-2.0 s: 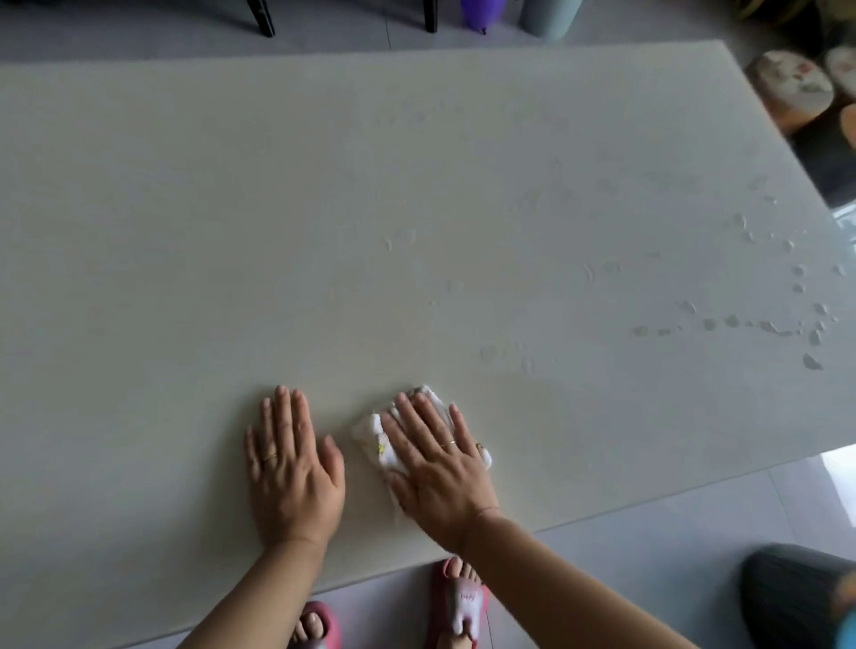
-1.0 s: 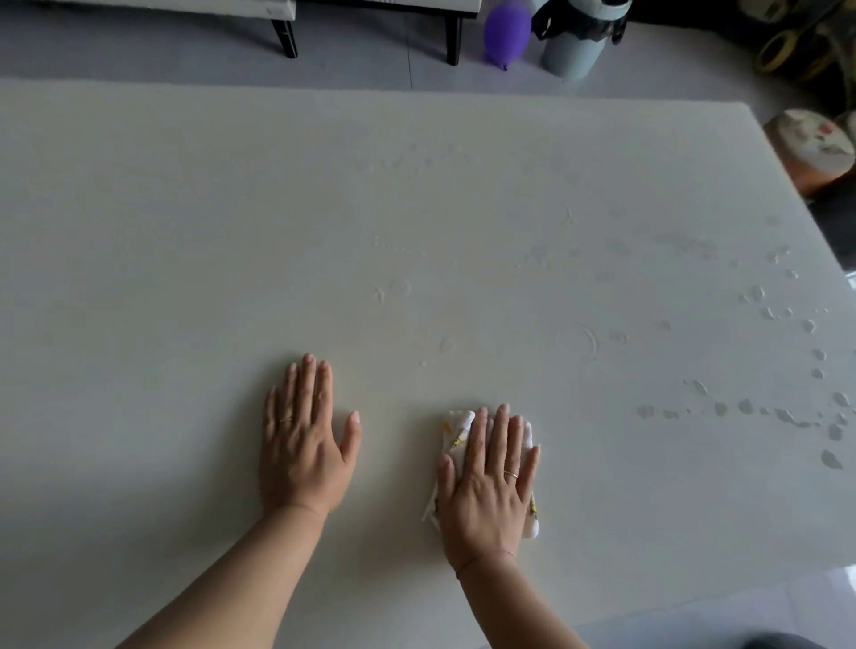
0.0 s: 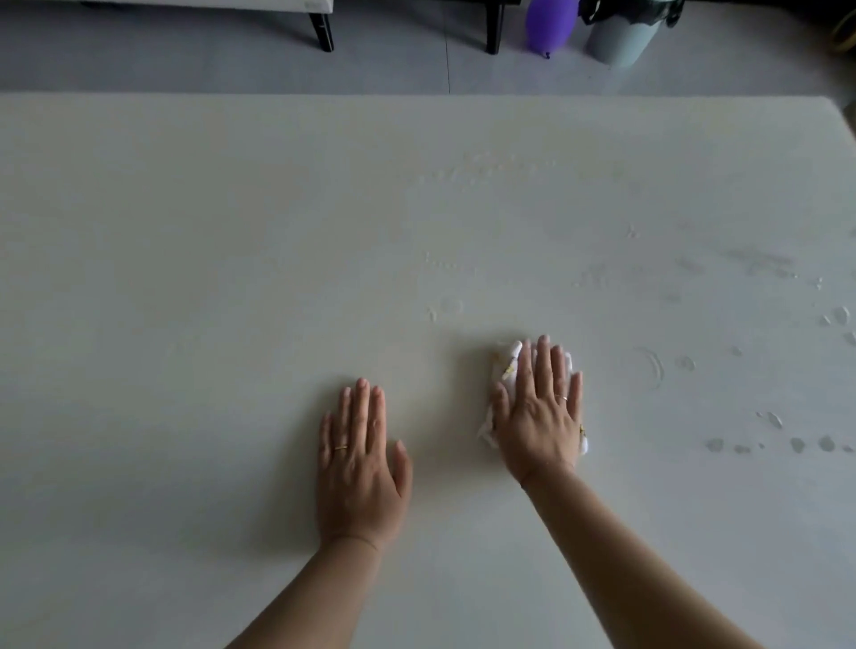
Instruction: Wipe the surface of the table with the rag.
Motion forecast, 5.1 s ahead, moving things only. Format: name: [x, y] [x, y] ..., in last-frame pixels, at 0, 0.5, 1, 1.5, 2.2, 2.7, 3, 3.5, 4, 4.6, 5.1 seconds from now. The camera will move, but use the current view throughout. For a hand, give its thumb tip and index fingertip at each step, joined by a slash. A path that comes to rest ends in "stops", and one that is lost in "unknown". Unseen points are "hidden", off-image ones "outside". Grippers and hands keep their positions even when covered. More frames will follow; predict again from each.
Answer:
white patterned rag: [534, 397] [519, 357] [494, 324] [449, 321] [509, 274] [495, 261] [451, 250] [471, 219] [477, 189] [479, 156] [460, 127]
left hand: [392, 443]/[371, 393] [386, 449]/[370, 395] [386, 450]/[370, 397] [387, 452]/[369, 401] [388, 441]/[365, 391] [385, 266]/[358, 230] [384, 266]/[354, 238] [378, 272]/[354, 238] stops
right hand: [505, 380]/[533, 342] [488, 344]/[509, 304] [464, 313]/[479, 275] [420, 322]/[427, 276] [483, 261]/[503, 228] [467, 253]/[474, 218] [422, 242]/[440, 207] [442, 203]/[466, 177] [452, 175]/[477, 149] [454, 142]/[481, 118] [436, 115]/[455, 91]

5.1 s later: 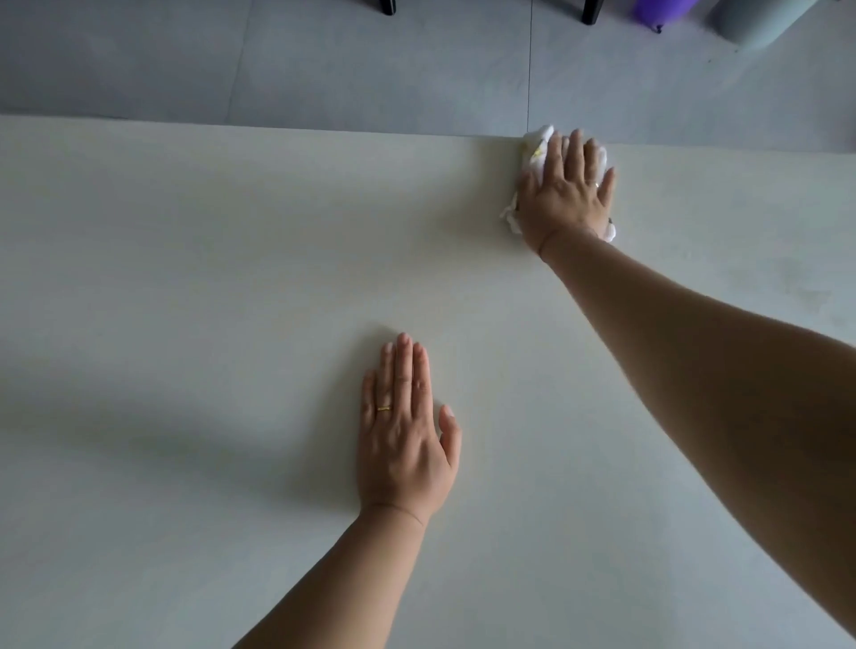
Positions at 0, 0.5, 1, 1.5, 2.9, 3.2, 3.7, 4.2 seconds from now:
white patterned rag: [562, 186] [577, 187] [551, 214] [572, 259] [702, 460] [631, 503] [629, 541] [630, 603]
left hand: [435, 406]/[409, 350] [436, 407]/[410, 351] [434, 405]/[408, 349] [435, 403]/[407, 349] [479, 446]/[436, 392] [536, 544]/[502, 481] [530, 549]/[501, 485] [530, 556]/[503, 486]
right hand: [532, 171]/[561, 134] [545, 173]/[562, 131] [518, 204]/[529, 159] [534, 252]/[555, 203] [668, 447]/[699, 398] [594, 492]/[618, 435] [590, 542]/[606, 479] [587, 604]/[603, 535]

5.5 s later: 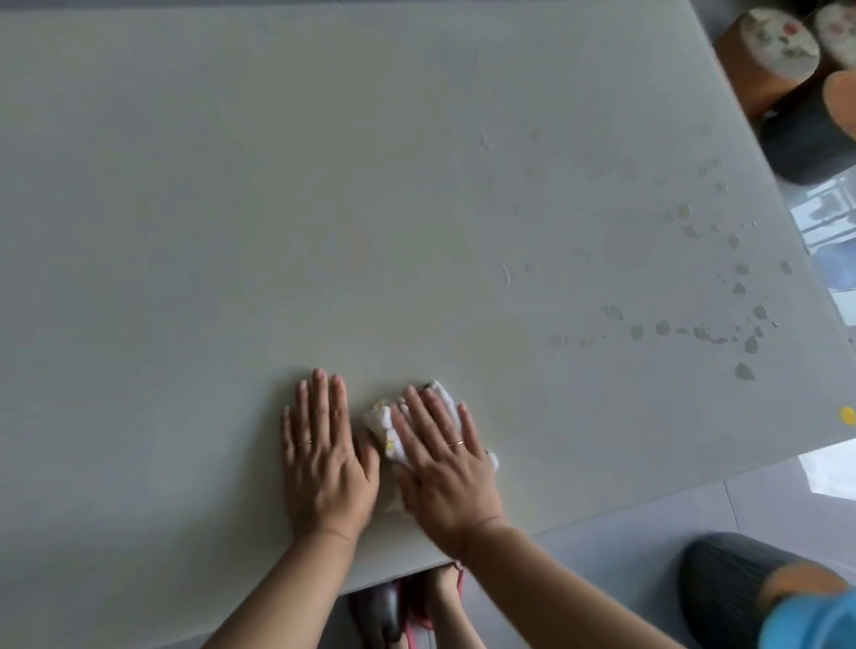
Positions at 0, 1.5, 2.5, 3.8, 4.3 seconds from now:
white patterned rag: [425, 439] [621, 441] [573, 324] [485, 230] [516, 196]
left hand: [357, 433]/[331, 386] [420, 354]/[381, 311] [438, 349]/[415, 305] [437, 359]/[414, 314] [410, 221]/[383, 185]
right hand: [400, 453]/[400, 405] [596, 430]/[627, 392] [541, 330]/[552, 286] [456, 223]/[479, 188] [488, 183]/[518, 154]

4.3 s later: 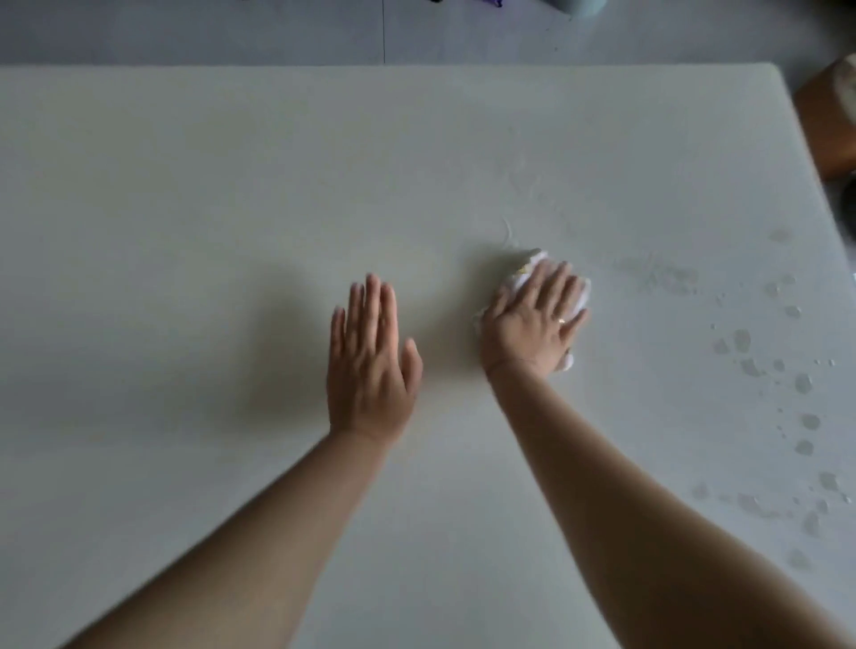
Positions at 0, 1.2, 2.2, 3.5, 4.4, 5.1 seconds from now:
white patterned rag: [538, 306] [470, 264] [506, 256] [547, 175] [444, 156] [470, 99]
left hand: [406, 341]/[382, 293] [376, 273]/[351, 231] [374, 274]/[351, 231] [377, 268]/[354, 233] [396, 193]/[372, 165] [396, 201]/[369, 167]
right hand: [506, 289]/[546, 257] [444, 279]/[451, 243] [462, 246]/[482, 209] [511, 159]/[534, 125] [411, 155]/[410, 122] [435, 97]/[438, 63]

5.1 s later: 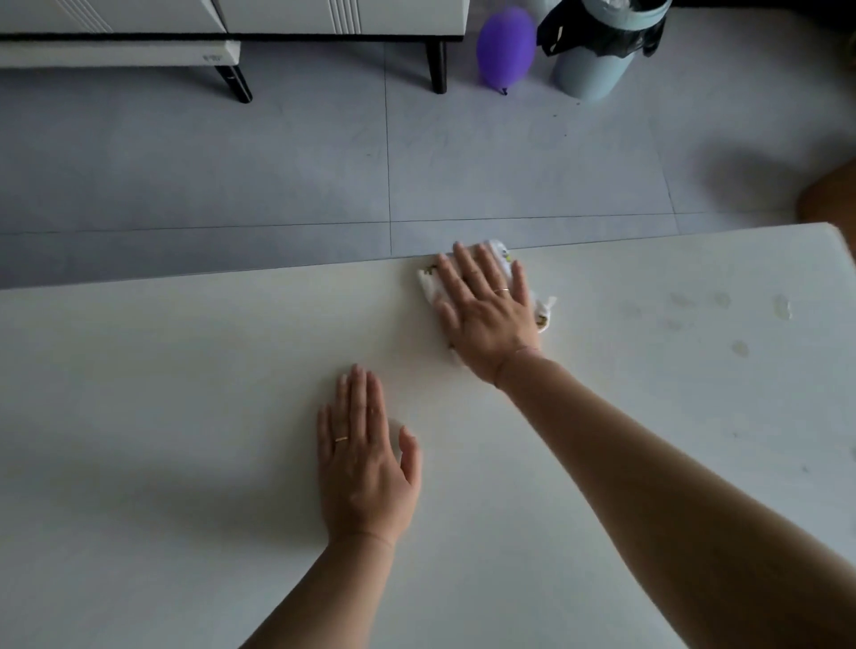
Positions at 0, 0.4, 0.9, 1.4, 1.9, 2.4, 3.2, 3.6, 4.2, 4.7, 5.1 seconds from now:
white patterned rag: [481, 296] [564, 293] [666, 323] [707, 412] [755, 492] [743, 559] outside outside outside outside outside
left hand: [399, 430]/[367, 380] [398, 428]/[367, 378] [398, 427]/[364, 377] [424, 458]/[378, 412] [560, 596]/[519, 527] [557, 598]/[521, 529] [558, 599]/[524, 526] [554, 598]/[524, 526] outside outside outside
right hand: [442, 297]/[444, 253] [525, 271]/[550, 235] [634, 304]/[658, 270] [669, 392]/[687, 350] [712, 476]/[723, 426] [703, 557]/[707, 493] [732, 647]/[778, 599] outside outside outside outside

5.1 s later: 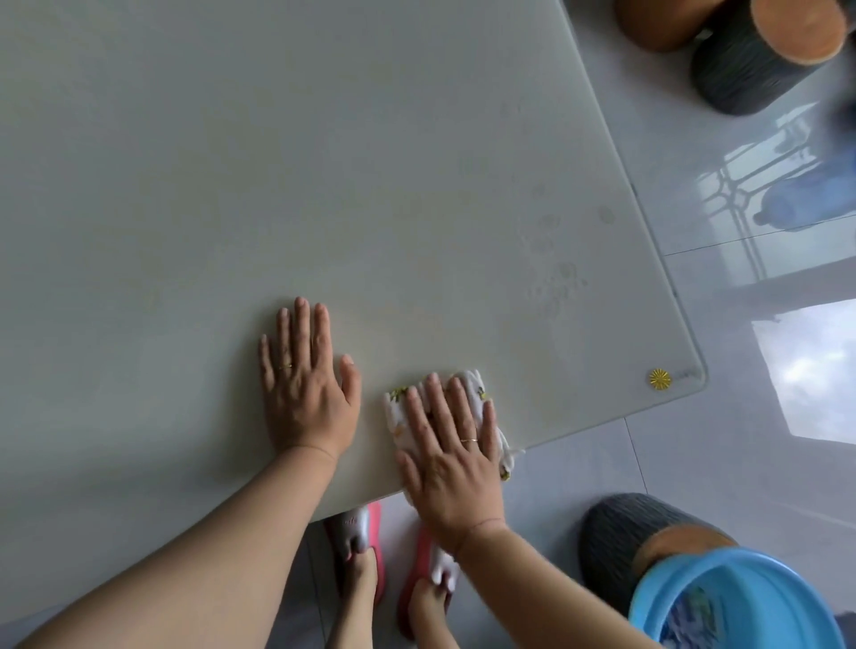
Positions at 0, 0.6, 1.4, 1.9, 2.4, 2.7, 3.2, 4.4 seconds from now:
white patterned rag: [445, 431] [523, 402] [578, 310] [563, 268] [552, 220] [509, 207] [497, 151] [473, 17]
left hand: [340, 357]/[315, 309] [418, 293]/[389, 244] [431, 290]/[397, 247] [428, 292]/[395, 250] [429, 287]/[396, 246] [418, 159]/[395, 118] [416, 143]/[391, 109] [413, 133]/[389, 106]
right hand: [402, 451]/[410, 392] [478, 410]/[492, 357] [541, 307]/[558, 263] [529, 258]/[554, 218] [520, 214]/[536, 174] [480, 226]/[471, 183] [469, 171]/[461, 128] [446, 26]/outside

